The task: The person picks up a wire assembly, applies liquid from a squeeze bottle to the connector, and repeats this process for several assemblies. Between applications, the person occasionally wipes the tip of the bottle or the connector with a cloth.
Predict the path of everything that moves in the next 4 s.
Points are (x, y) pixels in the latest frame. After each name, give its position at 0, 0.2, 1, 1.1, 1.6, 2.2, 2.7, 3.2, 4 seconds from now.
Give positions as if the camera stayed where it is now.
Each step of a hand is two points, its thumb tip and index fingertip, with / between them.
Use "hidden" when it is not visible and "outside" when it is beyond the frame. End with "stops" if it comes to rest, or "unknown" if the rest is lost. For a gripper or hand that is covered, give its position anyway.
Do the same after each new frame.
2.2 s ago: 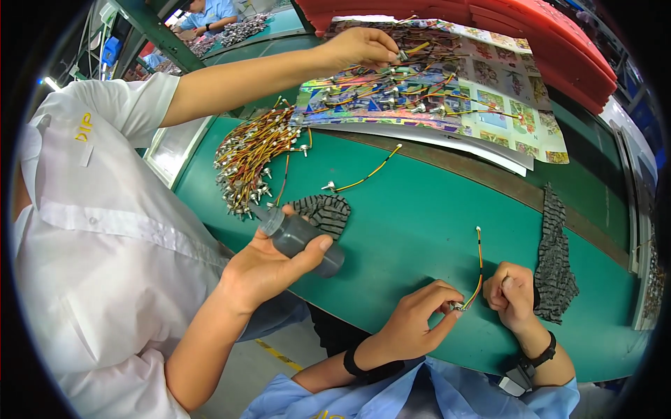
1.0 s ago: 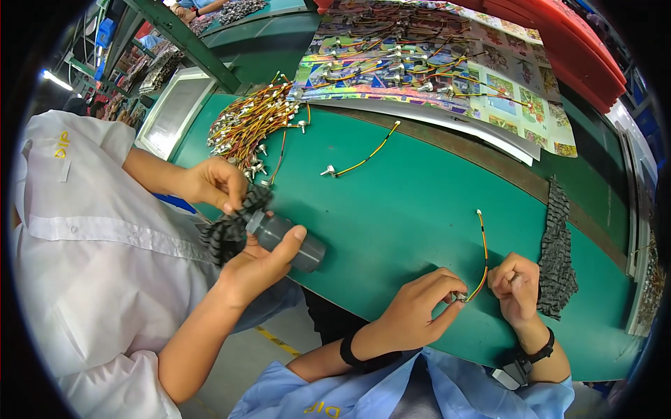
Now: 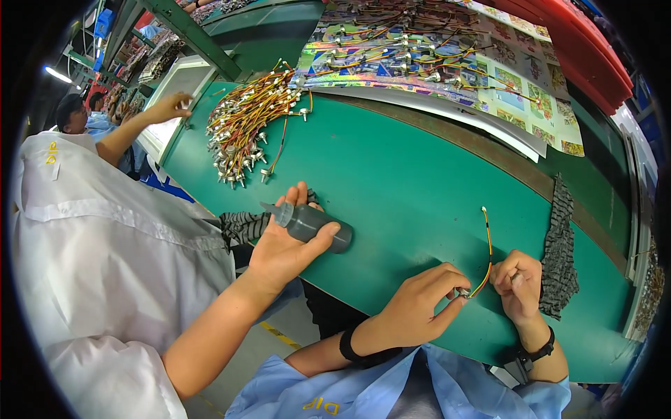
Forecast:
dark gray squeeze bottle: (312, 226) (317, 223) (261, 179) (295, 207) (355, 139) (240, 236) (240, 251) (165, 266) (134, 240)
yellow wire assembly: hidden hidden hidden (249, 22) (251, 70) (282, 113) (308, 151) (253, 128) (227, 134)

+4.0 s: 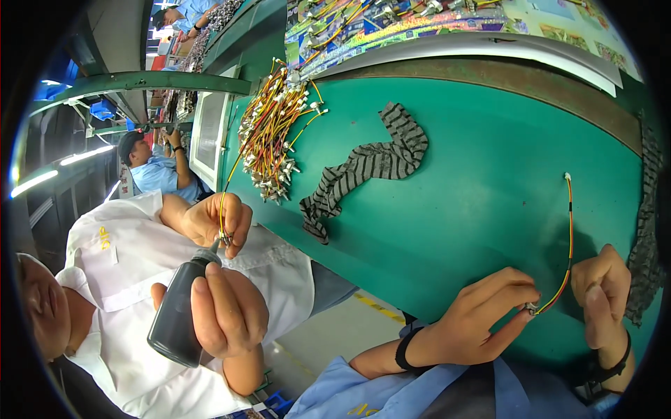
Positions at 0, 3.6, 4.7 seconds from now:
dark gray squeeze bottle: (185, 307) (316, 314) (334, 270)
yellow wire assembly: (229, 183) (218, 153) hidden
right hand: (588, 288)/(589, 291) (572, 303)/(581, 306) (567, 284)/(576, 298)

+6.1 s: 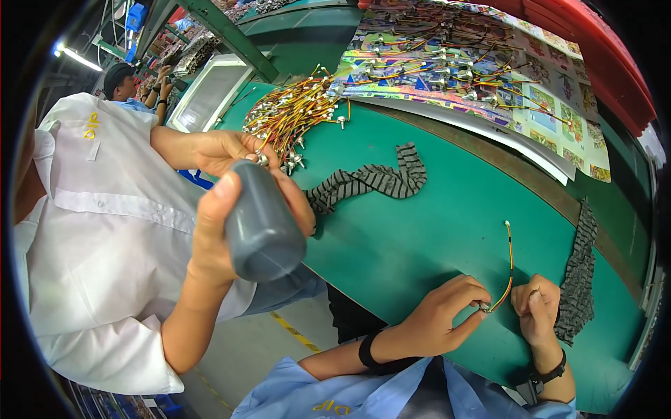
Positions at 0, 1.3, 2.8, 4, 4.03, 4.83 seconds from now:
dark gray squeeze bottle: (260, 220) (192, 192) (204, 198) (206, 203) (207, 203) (328, 241)
yellow wire assembly: (512, 272) (525, 319) (541, 325) (541, 333) stops
yellow wire assembly: (275, 131) hidden (263, 132) (272, 138) (272, 138) (312, 143)
left hand: (481, 313)/(488, 300) (472, 352)/(508, 299) (482, 348)/(513, 296) (481, 353)/(511, 310) (480, 353)/(509, 308) (483, 354)/(517, 317)
right hand: (534, 292)/(528, 308) (500, 309)/(492, 293) (513, 305)/(493, 314) (520, 307)/(498, 321) (520, 308)/(496, 322) (535, 305)/(503, 320)

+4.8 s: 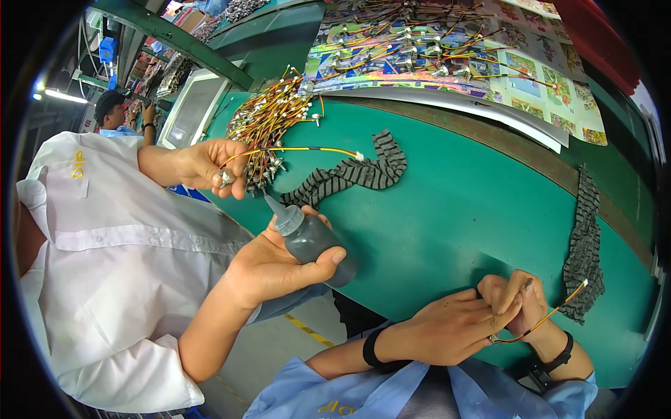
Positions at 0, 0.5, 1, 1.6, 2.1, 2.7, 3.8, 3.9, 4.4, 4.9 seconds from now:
dark gray squeeze bottle: (313, 244) (331, 250) (328, 246) (318, 245) (294, 213) (242, 187) (228, 243) (223, 243) (216, 241) (209, 241)
yellow wire assembly: (544, 319) (546, 326) (542, 328) (543, 325) (543, 326) (541, 325) (539, 332) (541, 330) (539, 332) (537, 311)
yellow wire assembly: (288, 149) (321, 135) (423, 12) hidden hidden hidden hidden hidden hidden hidden
yellow wire assembly: hidden hidden hidden hidden (250, 118) (230, 73) (256, 120) (257, 119) (244, 116) (245, 117)
left hand: (487, 341)/(517, 301) (485, 344)/(513, 296) (485, 343)/(513, 298) (485, 342)/(517, 297) (485, 340)/(515, 294) (485, 343)/(516, 296) (484, 344)/(517, 297) (488, 342)/(521, 297) (485, 344)/(517, 296) (483, 337)/(509, 280)
right hand: (533, 289)/(502, 306) (525, 292)/(495, 311) (528, 287)/(498, 315) (526, 294)/(496, 303) (528, 288)/(497, 309) (533, 282)/(503, 308) (526, 291)/(497, 306) (535, 286)/(505, 308) (526, 290)/(500, 305) (517, 283)/(518, 282)

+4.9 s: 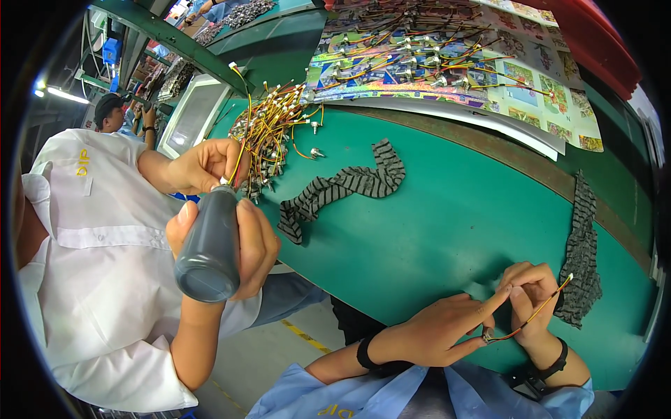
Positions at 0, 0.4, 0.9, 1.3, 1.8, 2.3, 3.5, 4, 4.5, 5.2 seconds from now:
dark gray squeeze bottle: (210, 244) (210, 244) (202, 246) (208, 246) (207, 247) (210, 244) (264, 258) (254, 262) (250, 260) (257, 256)
yellow wire assembly: (535, 315) (539, 313) (534, 306) (536, 309) (535, 309) (540, 321) (541, 333) (540, 337) (539, 332) (536, 342)
yellow wire assembly: (247, 122) (249, 122) (251, 126) (253, 135) (258, 140) (264, 140) (300, 171) (272, 152) (267, 149) (276, 148)
left hand: (482, 342)/(507, 285) (480, 338)/(505, 288) (479, 337)/(504, 290) (479, 337)/(506, 290) (480, 338)/(510, 290) (482, 340)/(513, 299) (483, 344)/(513, 303) (482, 345)/(511, 302) (484, 343)/(515, 307) (481, 346)/(511, 300)
right hand: (515, 288)/(516, 287) (511, 293)/(517, 291) (506, 298)/(514, 297) (513, 294)/(521, 298) (513, 283)/(512, 293) (517, 294)/(502, 307) (520, 299)/(502, 320) (515, 302)/(499, 324) (527, 294)/(501, 323) (513, 304)/(497, 321)

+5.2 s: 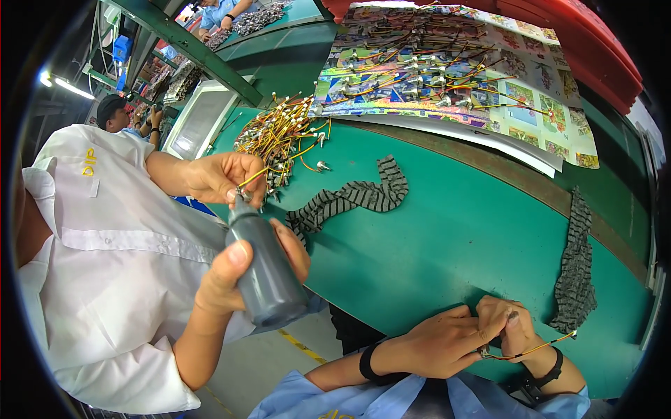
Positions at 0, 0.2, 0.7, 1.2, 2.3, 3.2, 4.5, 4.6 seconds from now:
dark gray squeeze bottle: (262, 265) (246, 225) (303, 266) (312, 272) (272, 246) (254, 216) (209, 220) (209, 220)
yellow wire assembly: (283, 160) (306, 168) (442, 18) hidden hidden hidden hidden hidden
yellow wire assembly: hidden hidden hidden hidden hidden (263, 170) (244, 141) (245, 141)
right hand: (508, 315)/(493, 331) (508, 314)/(492, 332) (510, 310)/(491, 330) (513, 312)/(490, 335) (520, 303)/(497, 329) (516, 309)/(491, 319) (522, 299)/(497, 330) (521, 302)/(492, 327)

